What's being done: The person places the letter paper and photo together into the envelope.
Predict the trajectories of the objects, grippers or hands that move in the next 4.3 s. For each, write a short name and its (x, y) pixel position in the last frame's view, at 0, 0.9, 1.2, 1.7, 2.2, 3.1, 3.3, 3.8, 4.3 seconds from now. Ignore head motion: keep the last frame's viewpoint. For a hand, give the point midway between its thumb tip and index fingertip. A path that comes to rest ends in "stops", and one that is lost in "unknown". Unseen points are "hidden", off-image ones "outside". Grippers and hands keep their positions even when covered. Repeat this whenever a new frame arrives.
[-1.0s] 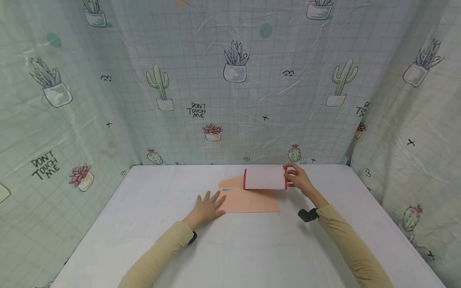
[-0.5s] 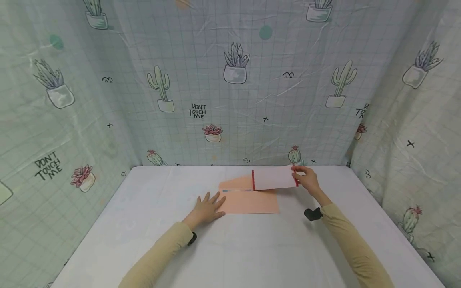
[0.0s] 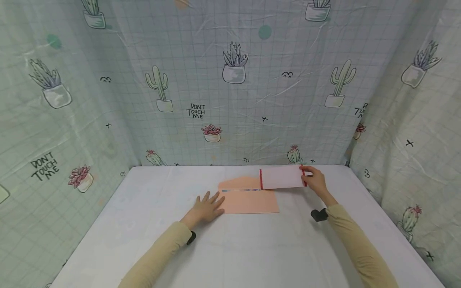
white letter paper with red edges: (282, 178) (281, 179) (281, 179) (280, 177) (276, 177) (265, 178) (260, 179) (253, 182) (247, 185)
right hand: (301, 172) (301, 171) (302, 171) (300, 169) (296, 169) (283, 167) (279, 168) (269, 171) (262, 173)

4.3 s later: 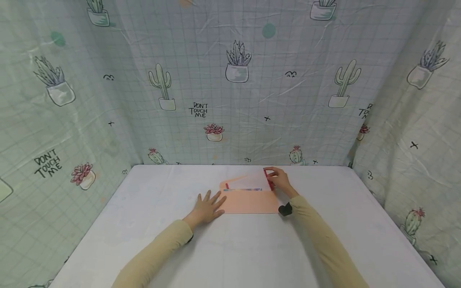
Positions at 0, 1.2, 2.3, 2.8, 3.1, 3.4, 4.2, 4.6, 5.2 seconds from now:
right hand: (264, 173) (266, 184) (251, 188) (243, 190) (242, 190) (241, 191) (238, 192) stops

